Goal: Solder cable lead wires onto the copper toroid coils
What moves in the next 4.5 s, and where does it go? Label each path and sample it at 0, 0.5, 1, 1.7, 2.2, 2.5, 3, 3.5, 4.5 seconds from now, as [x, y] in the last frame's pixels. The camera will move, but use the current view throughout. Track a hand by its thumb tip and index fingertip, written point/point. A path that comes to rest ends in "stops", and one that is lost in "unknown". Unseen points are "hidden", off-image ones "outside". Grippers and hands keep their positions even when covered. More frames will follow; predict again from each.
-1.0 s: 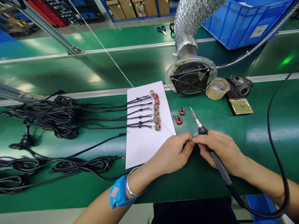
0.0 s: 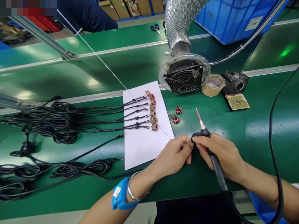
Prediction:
soldering iron: [212, 154] [251, 175] [248, 174] [247, 185] [248, 184] [241, 157] [211, 142] [215, 147] [216, 151]
thin solder wire: [164, 131] [164, 133] [164, 133] [165, 133] [165, 134] [165, 133] [165, 128] [166, 123] [167, 128]
left hand: [193, 143]/[191, 153] [194, 145]/[192, 153] [194, 145]/[192, 153] [194, 145]/[192, 153] [194, 145]/[192, 153] [191, 142]/[190, 152] [191, 138]/[191, 151] [196, 138]/[193, 150] [197, 141]/[195, 150]
right hand: [203, 145]/[195, 140] [233, 170]/[224, 156] [230, 167]/[220, 158] [230, 176]/[219, 168] [232, 175]/[219, 167] [222, 151]/[219, 139] [201, 140]/[194, 136] [204, 142]/[197, 140] [204, 146]/[197, 140]

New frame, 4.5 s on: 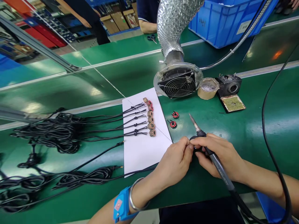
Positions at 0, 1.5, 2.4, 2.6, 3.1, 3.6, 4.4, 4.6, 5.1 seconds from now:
soldering iron: [212, 154] [244, 155] [247, 162] [249, 162] [245, 105] [212, 142] [209, 145] [208, 145] [205, 143]
bundled black cable: [87, 177] [93, 176] [93, 177] [94, 178] [87, 183] [91, 179] [90, 176] stops
left hand: [193, 144]/[192, 154] [194, 141]/[193, 148] [194, 142]/[193, 148] [193, 141]/[192, 149] [194, 144]/[192, 149] [186, 141]/[187, 150] [185, 139]/[185, 152] [185, 137]/[185, 151] [192, 152]/[192, 143]
right hand: [200, 149]/[192, 145] [229, 153]/[221, 149] [232, 159]/[222, 152] [231, 159]/[221, 151] [231, 105]/[231, 94] [202, 142]/[198, 137] [200, 147]/[193, 138] stops

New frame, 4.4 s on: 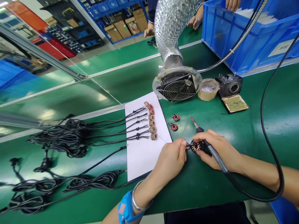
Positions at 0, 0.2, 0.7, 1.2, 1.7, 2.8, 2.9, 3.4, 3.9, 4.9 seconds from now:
soldering iron: [210, 147] [210, 148] [207, 146] [214, 147] [219, 145] [217, 149] [216, 147] [216, 147] [217, 149] [223, 148]
copper toroid coil: [196, 146] [196, 146] [197, 145] [206, 153] [208, 148] [211, 152] [212, 151] [211, 151] [212, 153] hidden
thin solder wire: [162, 138] [162, 138] [163, 138] [165, 137] [162, 135] [164, 135] [164, 135] [164, 135] [164, 133] [154, 115]
left hand: [186, 142]/[186, 155] [186, 140]/[187, 154] [194, 155]/[194, 145] [194, 157]/[195, 148] [195, 157]/[198, 153] [196, 159]/[199, 156] [197, 159]/[200, 155] [197, 157]/[199, 156] [197, 159]/[199, 159] [199, 160]/[200, 156]
right hand: [201, 150]/[194, 141] [200, 150]/[193, 141] [201, 150]/[194, 140] [207, 155]/[198, 139] [208, 153]/[202, 143] [208, 156]/[199, 147] [208, 156]/[199, 144] [208, 158]/[198, 146] [203, 157]/[198, 146] [211, 156]/[206, 154]

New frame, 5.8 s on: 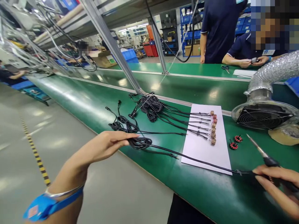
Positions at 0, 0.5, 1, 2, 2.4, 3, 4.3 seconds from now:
soldering iron: [237, 165] [214, 152] [213, 153] [249, 158] [251, 159] [277, 194] outside
red toroid coil: [234, 146] [234, 146] [234, 146] [234, 146] [242, 157] [263, 180] [265, 181]
bundled black cable: [138, 143] [144, 106] [146, 111] [148, 113] stops
thin solder wire: hidden hidden [164, 119] [226, 122] [226, 121] [223, 137] [225, 141]
left hand: [128, 139]/[136, 134] [136, 105]/[138, 100] [162, 141]/[161, 144] [226, 155]/[225, 151] [232, 158]/[231, 156] [242, 186]/[247, 181] [256, 177]/[254, 186]

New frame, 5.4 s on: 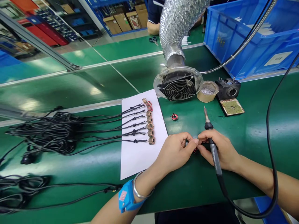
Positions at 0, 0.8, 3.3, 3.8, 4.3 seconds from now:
soldering iron: [213, 143] [214, 151] hidden hidden [206, 152]
bundled black cable: [14, 200] [14, 200] [14, 200] hidden [68, 198]
left hand: [197, 141]/[193, 148] [188, 143]/[189, 142] [76, 197]/[79, 196] unknown
right hand: [201, 144]/[199, 140] [204, 149]/[199, 149] unknown

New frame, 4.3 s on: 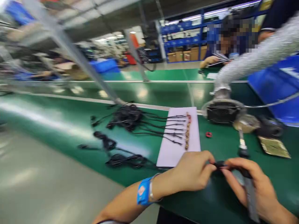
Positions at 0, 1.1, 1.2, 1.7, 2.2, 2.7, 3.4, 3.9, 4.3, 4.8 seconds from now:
soldering iron: [246, 174] [252, 175] [252, 173] [246, 180] [242, 179] [247, 173] [232, 180] [240, 179] [240, 181] [270, 187]
bundled black cable: [126, 161] [137, 158] [137, 158] [136, 158] [133, 159] [131, 160] [130, 161] stops
thin solder wire: hidden [199, 146] [199, 146] [198, 151] [198, 148] [199, 142] [198, 140] [196, 148] [196, 146] [196, 140]
left hand: [216, 168]/[216, 167] [222, 171]/[216, 181] [222, 170]/[217, 182] [222, 174]/[220, 182] [219, 165]/[217, 171] [228, 172]/[221, 181] [217, 180]/[223, 184] [219, 176]/[222, 180] [222, 174]/[218, 181] [217, 166]/[216, 174]
right hand: [228, 174]/[230, 165] [229, 173]/[234, 162] [229, 172]/[234, 162] [229, 175]/[233, 179] [224, 171]/[227, 172] [228, 171]/[232, 167] [220, 179]/[217, 174] [228, 178]/[222, 168] [231, 178]/[222, 172] [249, 176]/[244, 162]

